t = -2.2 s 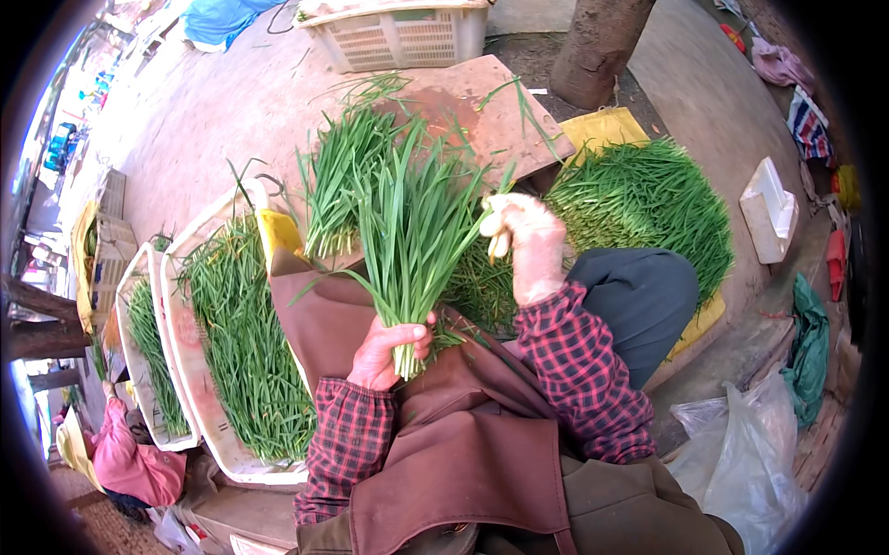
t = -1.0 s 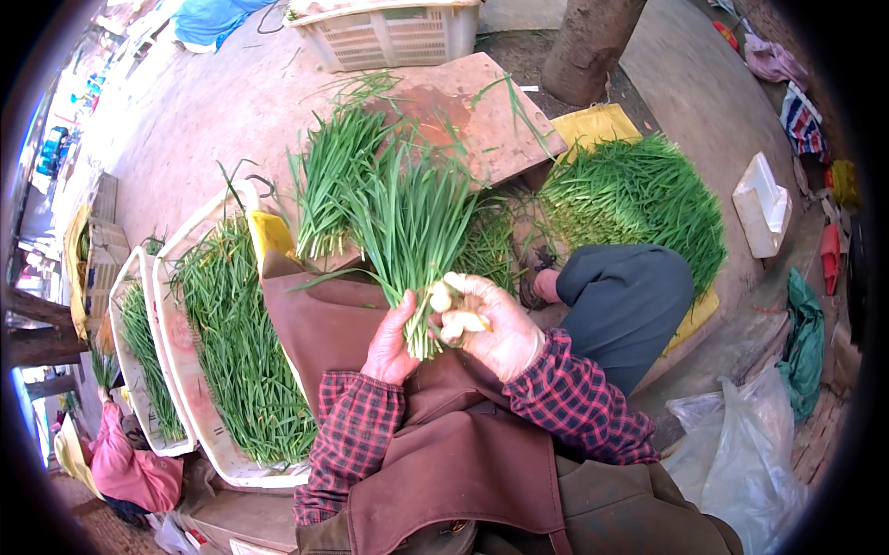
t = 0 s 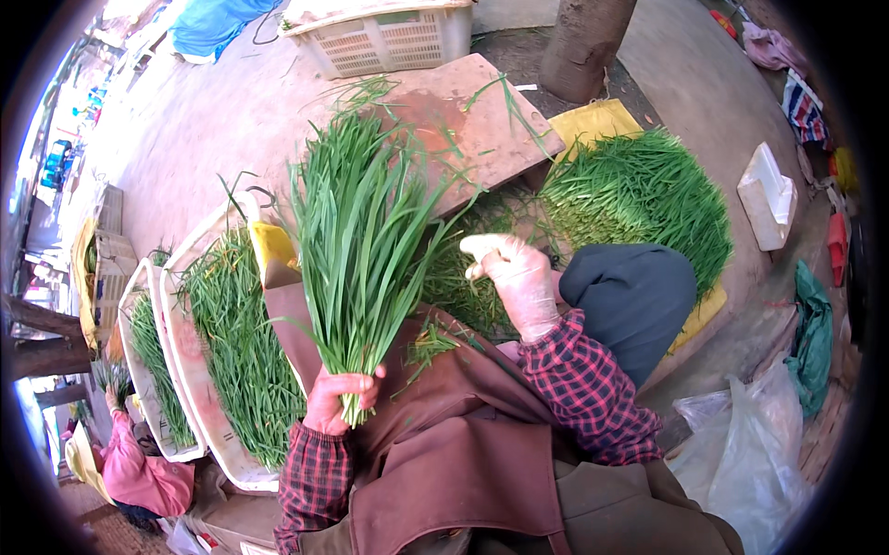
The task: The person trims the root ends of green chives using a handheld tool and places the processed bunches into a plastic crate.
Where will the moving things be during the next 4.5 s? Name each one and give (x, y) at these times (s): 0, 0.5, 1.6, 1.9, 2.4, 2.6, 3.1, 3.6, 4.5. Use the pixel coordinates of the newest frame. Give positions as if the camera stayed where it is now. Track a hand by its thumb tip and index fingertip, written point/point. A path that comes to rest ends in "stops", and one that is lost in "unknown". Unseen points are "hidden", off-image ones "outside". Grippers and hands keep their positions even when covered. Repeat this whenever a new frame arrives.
bunch of green chives: (356, 284) (354, 312) (347, 319) (358, 326) (377, 342) (378, 343) (376, 355) (381, 360) (371, 358)
left hand: (366, 382)/(370, 345) (363, 413)/(371, 383) (349, 416)/(357, 390) (354, 426)/(364, 400) (356, 446)/(364, 420) (357, 445)/(366, 419) (360, 456)/(365, 429) (352, 465)/(357, 442) (367, 449)/(366, 422)
right hand: (479, 252)/(469, 245) (479, 250)/(471, 239) (462, 302)/(455, 303) (486, 252)/(478, 244) (473, 269)/(468, 258) (456, 298)/(455, 272) (508, 235)/(501, 233) (449, 304)/(443, 291) (397, 312)/(403, 331)

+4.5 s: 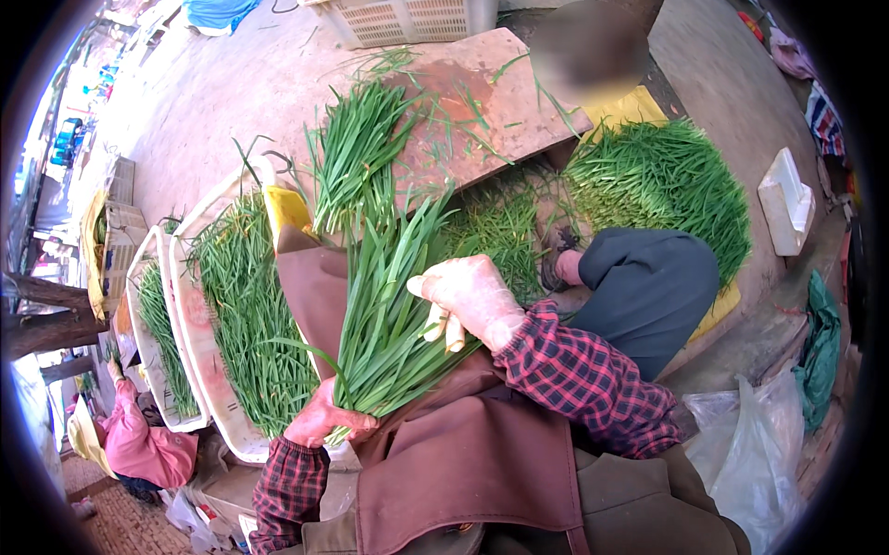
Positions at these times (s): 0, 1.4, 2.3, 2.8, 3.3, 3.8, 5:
right hand: (416, 282)/(421, 302) (434, 288)/(437, 277) (448, 268)/(444, 264) (462, 255)/(453, 252) (476, 255)/(477, 234) (413, 289)/(420, 293) (403, 324)/(404, 305)

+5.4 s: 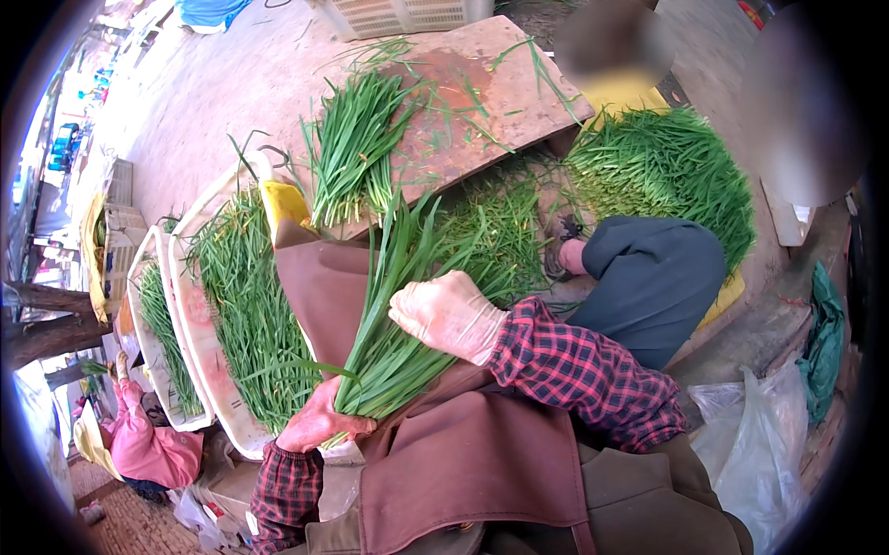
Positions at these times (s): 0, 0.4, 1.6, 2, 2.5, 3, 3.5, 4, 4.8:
left hand: (375, 427)/(374, 403) (363, 432)/(362, 416) (352, 442)/(350, 413) (355, 442)/(355, 417) stops
right hand: (394, 318)/(407, 310) (467, 248)/(453, 241) (483, 265)/(482, 258) (458, 276)/(457, 282) (432, 230)/(458, 230) (469, 185)/(478, 192) (434, 223)/(442, 229) (454, 207)/(446, 208) (417, 256)/(407, 244)

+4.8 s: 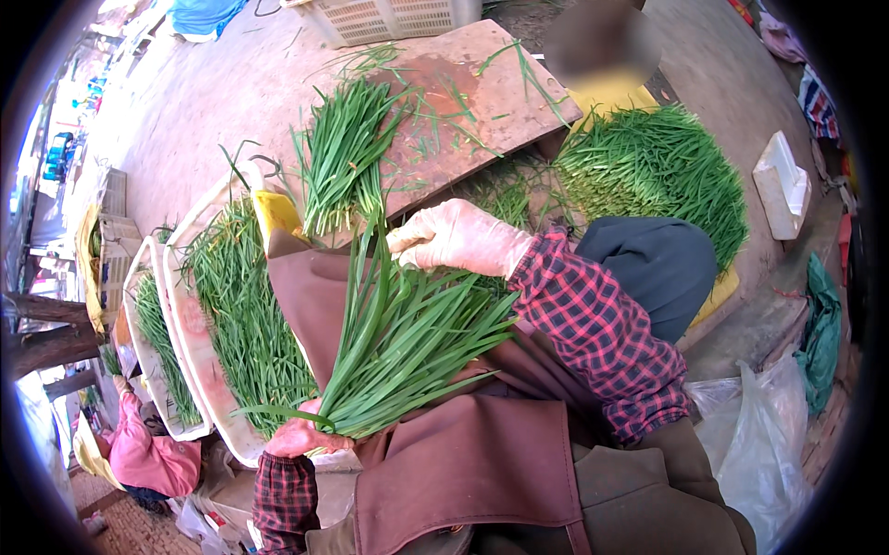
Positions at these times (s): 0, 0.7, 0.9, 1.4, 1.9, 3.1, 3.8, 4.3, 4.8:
bunch of green chives: (389, 347) (365, 337) (366, 335) (368, 333) (365, 334) (344, 304) (369, 257) (375, 250) (408, 252)
left hand: (350, 445)/(350, 426) (347, 444)/(344, 418) (347, 441)/(345, 416) (352, 445)/(351, 422) (355, 444)/(353, 423) (347, 394)/(349, 365) (399, 331)/(395, 307) (407, 321)/(395, 298) (436, 323)/(414, 288)
right hand: (407, 262)/(397, 251) (500, 212)/(495, 206) (474, 241)/(472, 239) (469, 228)/(469, 234) (417, 259)/(418, 265) (475, 249)/(476, 236) (401, 300)/(404, 298) (471, 247)/(468, 258) (434, 257)/(430, 246)

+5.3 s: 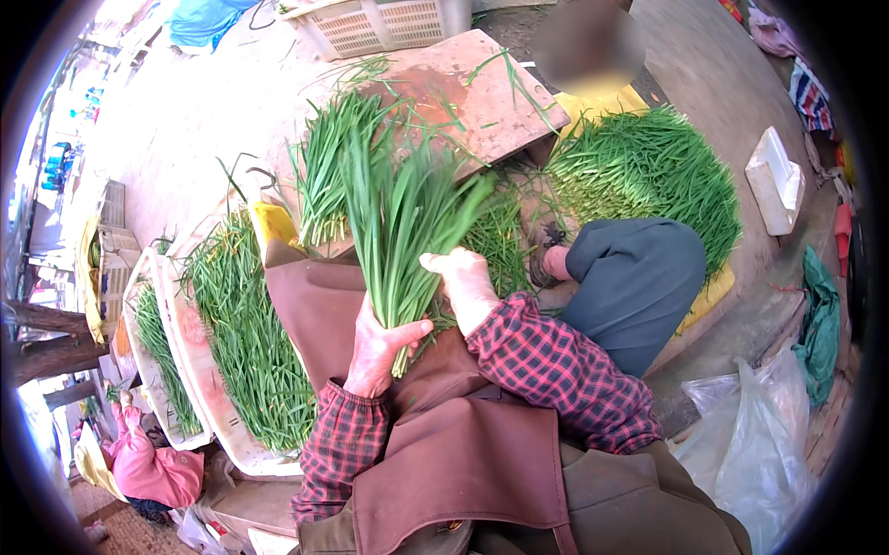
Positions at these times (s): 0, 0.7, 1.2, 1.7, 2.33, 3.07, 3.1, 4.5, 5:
bunch of green chives: (400, 257) (409, 250) (378, 277) (377, 285) (386, 296) (408, 317) (409, 317) (404, 332) (392, 334)
left hand: (432, 324)/(408, 292) (324, 334)/(331, 277) (290, 354)/(297, 310) (292, 359)/(300, 318) (307, 361)/(319, 327) (320, 372)/(350, 348) (321, 372)/(351, 349) (321, 380)/(345, 358) (307, 385)/(323, 370)
right hand: (420, 260)/(423, 260) (499, 214)/(481, 208) (556, 202)/(545, 190) (465, 290)/(458, 267) (548, 208)/(540, 192) (481, 243)/(470, 251) (489, 236)/(477, 239) (432, 242)/(422, 229) (475, 215)/(476, 202)

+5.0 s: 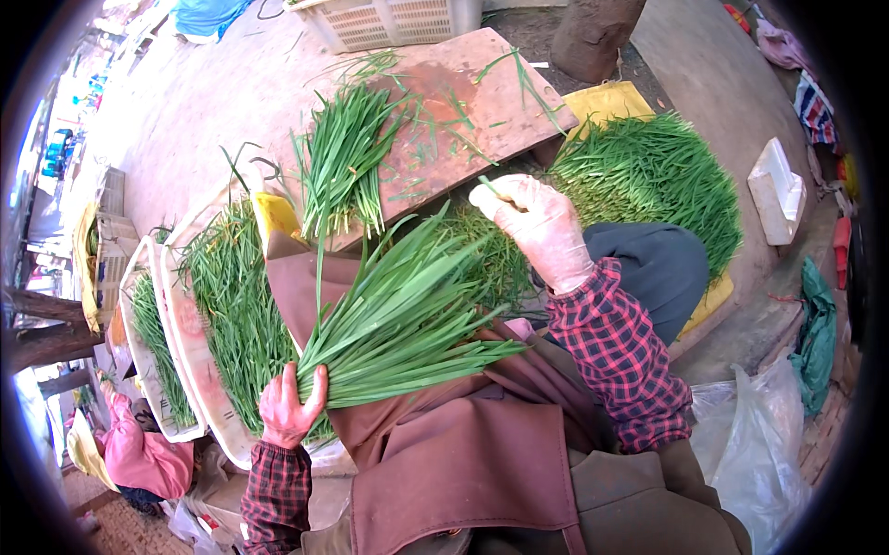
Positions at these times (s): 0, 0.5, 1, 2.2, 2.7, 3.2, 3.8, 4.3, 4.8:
left hand: (305, 380)/(322, 366) (301, 379)/(316, 365) (297, 377)/(294, 360) (309, 379)/(314, 365) (308, 383)/(312, 364) (311, 383)/(315, 365) (312, 384)/(318, 366) (311, 387)/(319, 369) (313, 388)/(324, 372)
right hand: (483, 212)/(484, 200) (435, 336)/(432, 328) (444, 284)/(435, 276) (509, 198)/(502, 187) (434, 281)/(431, 263) (420, 256)/(406, 240) (423, 268)/(404, 261) (442, 235)/(429, 218) (419, 288)/(410, 272)

